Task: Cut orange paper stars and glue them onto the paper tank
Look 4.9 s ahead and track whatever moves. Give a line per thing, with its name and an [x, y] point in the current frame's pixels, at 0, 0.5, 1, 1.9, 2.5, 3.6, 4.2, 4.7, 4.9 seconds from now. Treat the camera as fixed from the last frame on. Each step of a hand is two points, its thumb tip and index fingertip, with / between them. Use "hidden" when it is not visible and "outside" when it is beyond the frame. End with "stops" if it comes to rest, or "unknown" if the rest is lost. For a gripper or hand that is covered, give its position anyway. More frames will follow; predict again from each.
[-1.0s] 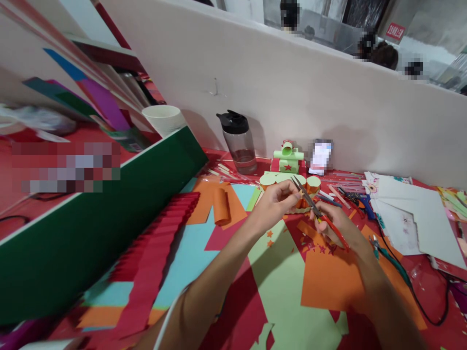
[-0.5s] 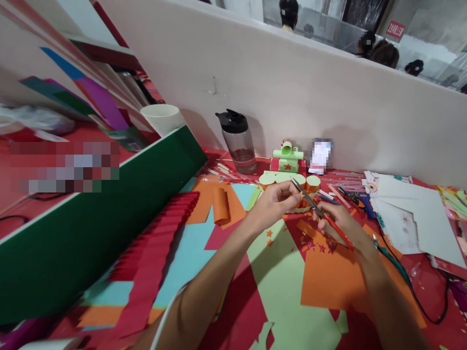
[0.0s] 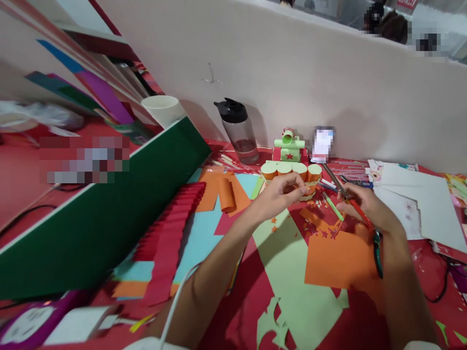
scissors with red and yellow handles: [343, 192] [349, 211] [353, 211] [353, 209] [353, 209] [359, 212] [360, 204] stops
blue hot glue gun: [360, 185] [360, 185] [360, 185] [360, 185] [360, 185] [360, 185] [359, 187] [395, 163] [390, 161]
small orange paper star: [307, 189] [296, 208] [291, 218] [283, 234] [281, 233] hidden hidden hidden hidden
narrow orange paper strip: [314, 218] [314, 218] [314, 218] [310, 218] [310, 220] [323, 223] stops
left hand: [310, 190]/[301, 195] [296, 211]/[293, 214] [272, 233]/[278, 233] [278, 251]/[283, 237] [275, 246]/[280, 237] [307, 247]/[314, 235] [304, 249]/[313, 236] [306, 246]/[315, 226] [312, 247]/[312, 226]
right hand: [335, 206]/[341, 203] [365, 220]/[352, 214] [366, 213]/[354, 213] [320, 222]/[313, 221] [322, 234]/[312, 228] [364, 203]/[362, 202] [363, 191]/[369, 198] [393, 170]/[395, 172] [386, 177]/[387, 175]

